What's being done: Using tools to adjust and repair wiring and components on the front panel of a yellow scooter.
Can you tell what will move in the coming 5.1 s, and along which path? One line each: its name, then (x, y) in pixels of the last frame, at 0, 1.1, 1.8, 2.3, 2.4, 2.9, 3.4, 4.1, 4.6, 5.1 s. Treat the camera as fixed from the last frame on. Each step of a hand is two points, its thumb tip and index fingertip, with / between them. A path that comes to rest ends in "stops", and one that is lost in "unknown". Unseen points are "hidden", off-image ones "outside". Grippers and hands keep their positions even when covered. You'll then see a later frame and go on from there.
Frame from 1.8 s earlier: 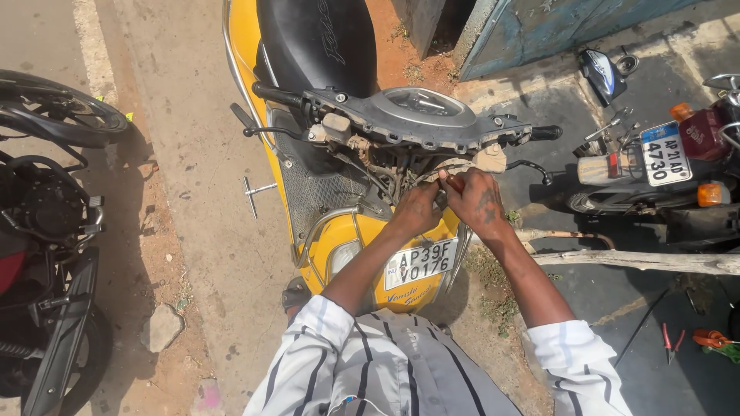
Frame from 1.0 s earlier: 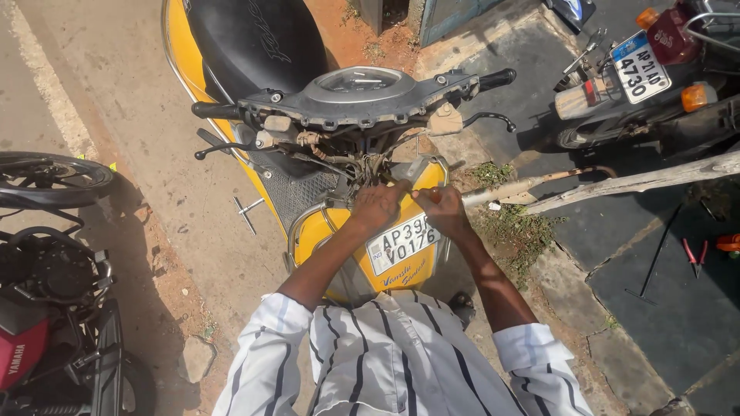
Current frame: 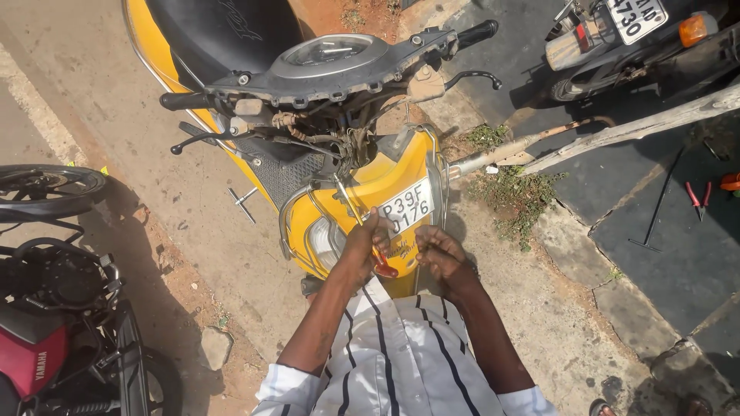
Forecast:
T-handle screwdriver with orange-red grip and yellow shaft: (369, 237) (345, 146) (337, 146) (335, 142) (340, 139) (343, 140) (341, 136) (342, 141) stops
left hand: (369, 208)/(387, 225) (366, 150)/(354, 140) (362, 161)/(338, 138) (361, 148)/(335, 133) (364, 148)/(336, 141) (367, 150)/(344, 149) stops
right hand: (420, 258)/(417, 235) (375, 146)/(375, 131) (372, 163)/(373, 145) (367, 170)/(362, 161) (369, 171)/(365, 162) (374, 175)/(368, 148) (419, 143)/(415, 138) (381, 149)/(379, 142) (381, 148)/(381, 143) (375, 148)/(374, 143)

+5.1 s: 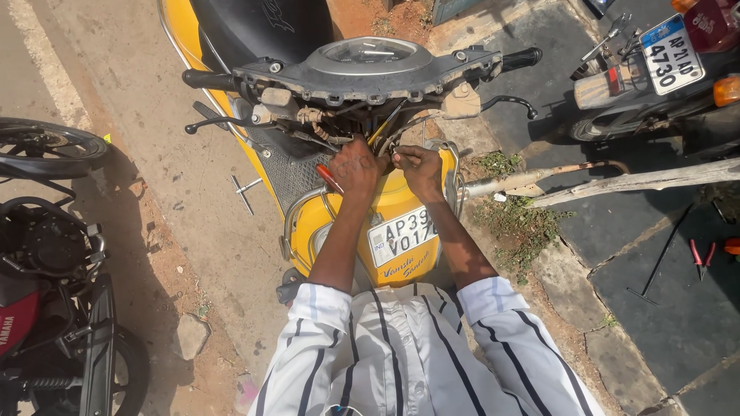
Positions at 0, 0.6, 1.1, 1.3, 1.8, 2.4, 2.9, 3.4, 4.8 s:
T-handle screwdriver with orange-red grip and yellow shaft: (365, 148) (364, 145) (365, 149) (364, 148) (366, 148) (386, 163) (361, 156) (355, 159) (356, 162)
left hand: (386, 159)/(363, 154) (384, 157)/(362, 155) (395, 151)/(367, 150) (384, 139)/(371, 154) (372, 147)/(365, 146) (392, 159)/(386, 160) (381, 154)/(370, 162) (380, 160)/(362, 165) (365, 155)/(353, 150)
right hand: (397, 156)/(396, 151) (392, 150)/(391, 147) (408, 153)/(409, 150) (407, 158)/(399, 144) (394, 171)/(396, 148) (398, 173)/(389, 171) (397, 177)/(393, 155) (397, 181)/(390, 157) (397, 161)/(391, 153)

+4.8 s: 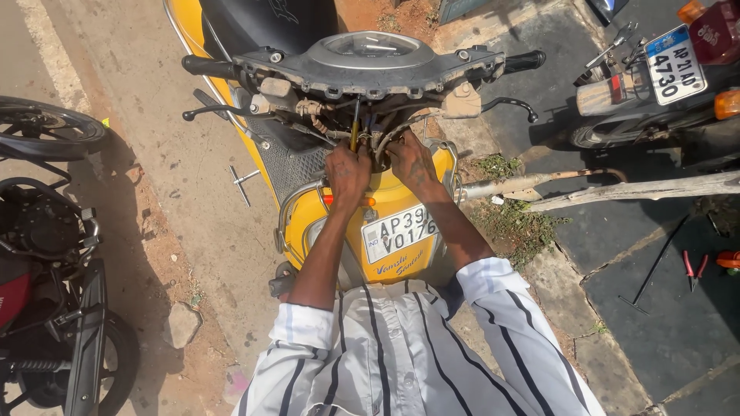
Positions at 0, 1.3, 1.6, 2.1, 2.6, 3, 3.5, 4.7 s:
T-handle screwdriver with orange-red grip and yellow shaft: (353, 154) (351, 155) (351, 155) (352, 156) (350, 155) (350, 157) (342, 175) (469, 221)
left hand: (362, 146)/(350, 141) (362, 144)/(352, 145) (364, 144)/(356, 149) (364, 145)/(356, 143) (364, 145)/(357, 151) (365, 147)/(357, 152) (354, 157)/(358, 172) (466, 192)/(477, 222)
right hand: (394, 154)/(388, 146) (390, 150)/(390, 147) (390, 149)/(392, 148) (390, 152)/(393, 149) (388, 150)/(391, 147) (389, 150)/(392, 147) (390, 152)/(394, 149) (493, 238)/(472, 230)

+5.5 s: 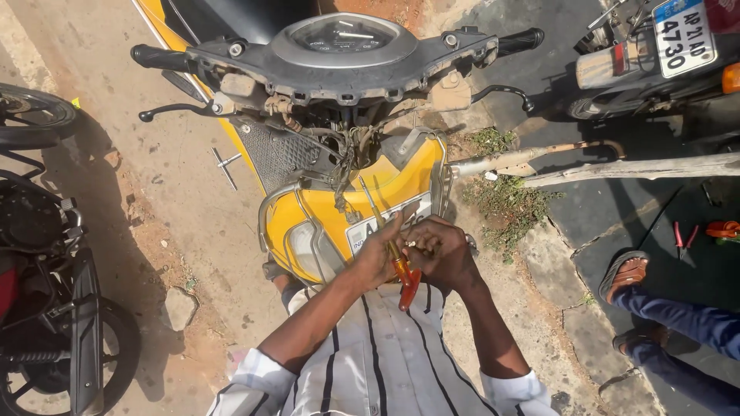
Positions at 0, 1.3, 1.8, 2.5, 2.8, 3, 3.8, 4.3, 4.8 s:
T-handle screwdriver with orange-red grip and yellow shaft: (394, 253) (317, 166) (312, 165) (310, 169) (310, 171) (310, 173) (307, 177) (295, 192) (341, 241)
left hand: (395, 211)/(418, 207) (359, 171)/(364, 139) (336, 194)/(364, 144) (336, 173)/(363, 144) (335, 176)/(355, 150) (335, 176)/(358, 146) (333, 180)/(362, 142) (339, 188)/(351, 156) (360, 227)/(351, 230)
right hand: (411, 253)/(409, 241) (382, 146)/(382, 138) (378, 149)/(378, 140) (373, 148)/(370, 140) (370, 148)/(369, 142) (370, 146)/(370, 143) (368, 142)/(383, 136) (372, 146)/(378, 136) (373, 150)/(380, 140)

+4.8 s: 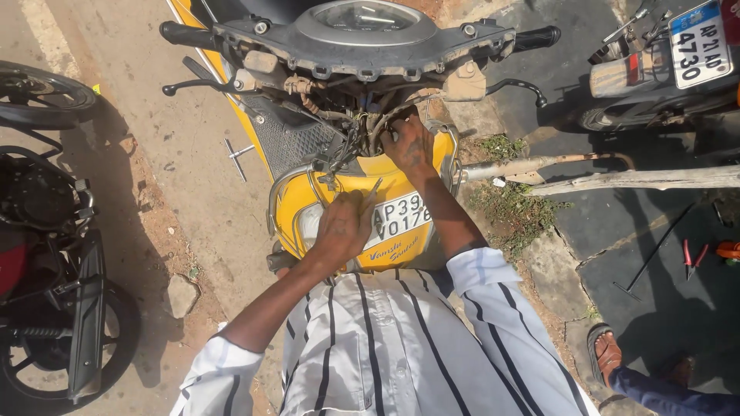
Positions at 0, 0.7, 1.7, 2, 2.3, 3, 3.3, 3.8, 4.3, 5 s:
T-handle screwdriver with orange-red grip and yellow shaft: (349, 222) (331, 215) (346, 201) (349, 212) (339, 237) (324, 269) (318, 271) stops
left hand: (370, 206)/(360, 209) (336, 191)/(330, 208) (303, 201)/(322, 203) (312, 224)/(329, 219) (309, 240)/(317, 242) (290, 222)/(299, 236) (362, 132)/(357, 127) (372, 117)/(360, 130) (373, 98)/(370, 131) (374, 90)/(378, 123)

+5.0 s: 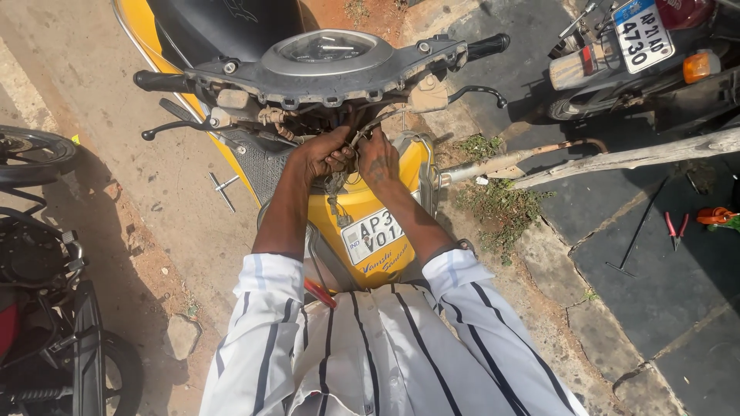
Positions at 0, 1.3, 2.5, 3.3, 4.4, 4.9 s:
left hand: (350, 112)/(358, 143) (362, 145)/(342, 154) (346, 182)/(371, 153) (353, 153)/(360, 149) (349, 156)/(350, 150) (351, 154)/(351, 148)
right hand: (361, 152)/(363, 147) (363, 138)/(368, 139) (357, 156)/(361, 140) (367, 152)/(372, 160) (357, 149)/(359, 145) (357, 149)/(357, 143)

